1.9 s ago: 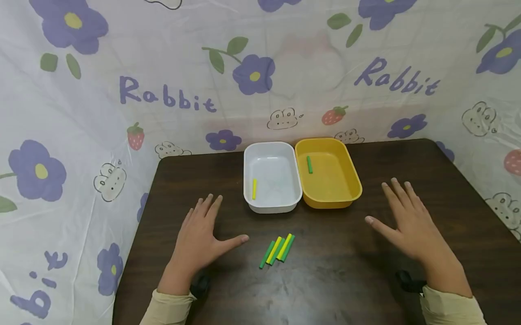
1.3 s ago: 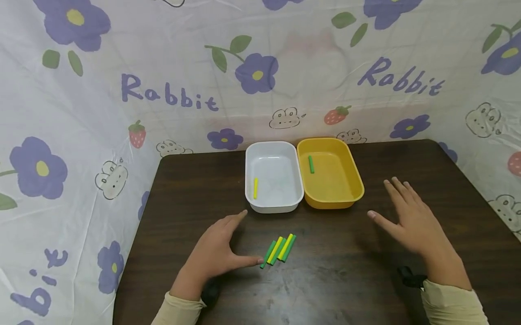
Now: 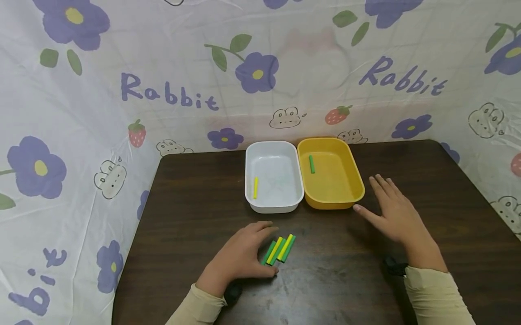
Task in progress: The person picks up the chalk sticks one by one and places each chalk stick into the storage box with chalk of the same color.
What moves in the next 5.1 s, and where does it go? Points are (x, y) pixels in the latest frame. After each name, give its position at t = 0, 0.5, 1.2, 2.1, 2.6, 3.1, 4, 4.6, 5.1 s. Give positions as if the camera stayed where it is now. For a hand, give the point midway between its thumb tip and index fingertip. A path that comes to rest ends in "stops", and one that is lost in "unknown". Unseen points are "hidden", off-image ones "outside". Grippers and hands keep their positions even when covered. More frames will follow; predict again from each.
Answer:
green chalk stick: (289, 249) (289, 249) (289, 249) (289, 249) (290, 249) (291, 248) (304, 236) (308, 223) (312, 203)
left hand: (280, 239) (285, 239) (292, 239) (294, 241) (293, 241) (295, 241) (305, 229) (309, 218) (312, 199)

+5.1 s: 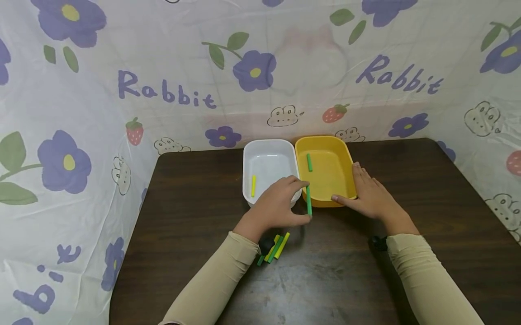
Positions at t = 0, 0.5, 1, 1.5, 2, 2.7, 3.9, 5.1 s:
green chalk stick: (309, 200) (312, 184) (310, 183) (335, 176) stops
left hand: (310, 197) (312, 181) (310, 180) (309, 178) (295, 188) (290, 227) (280, 241) (280, 239)

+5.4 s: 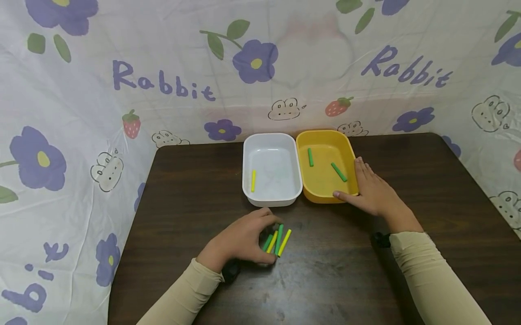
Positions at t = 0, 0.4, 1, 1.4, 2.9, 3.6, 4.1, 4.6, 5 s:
green chalk stick: (278, 239) (279, 238) (283, 232) (287, 221) (304, 192) (312, 183) (314, 182) (340, 188) (340, 188)
left hand: (282, 232) (283, 232) (287, 225) (291, 216) (305, 188) (312, 179) (314, 177) (314, 180) (310, 187)

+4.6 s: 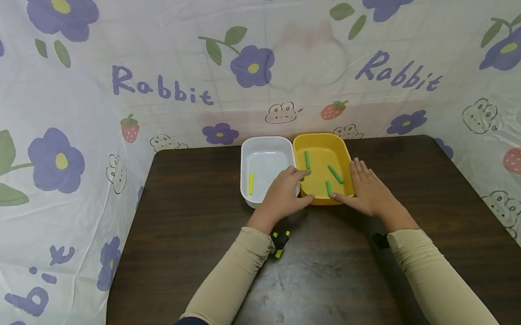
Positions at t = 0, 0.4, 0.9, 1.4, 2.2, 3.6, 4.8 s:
green chalk stick: (262, 251) (262, 251) (262, 251) (262, 251) (262, 251) (264, 247) (267, 235)
left hand: (312, 182) (308, 188) (293, 201) (278, 216) (268, 240) (268, 241) (270, 232)

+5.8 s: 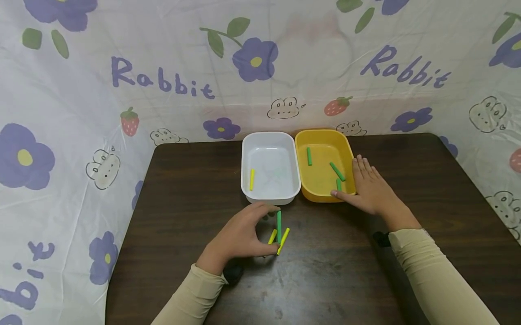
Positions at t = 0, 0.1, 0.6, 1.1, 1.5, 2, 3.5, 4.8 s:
green chalk stick: (279, 227) (280, 226) (284, 222) (291, 217) (298, 215) (301, 208) (307, 188) (328, 187)
left hand: (282, 223) (283, 222) (288, 218) (293, 214) (298, 212) (302, 204) (307, 186) (309, 188)

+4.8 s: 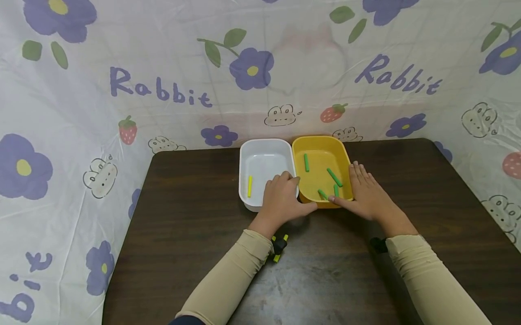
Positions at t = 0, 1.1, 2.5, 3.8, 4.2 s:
left hand: (307, 194) (291, 189) (261, 183) stops

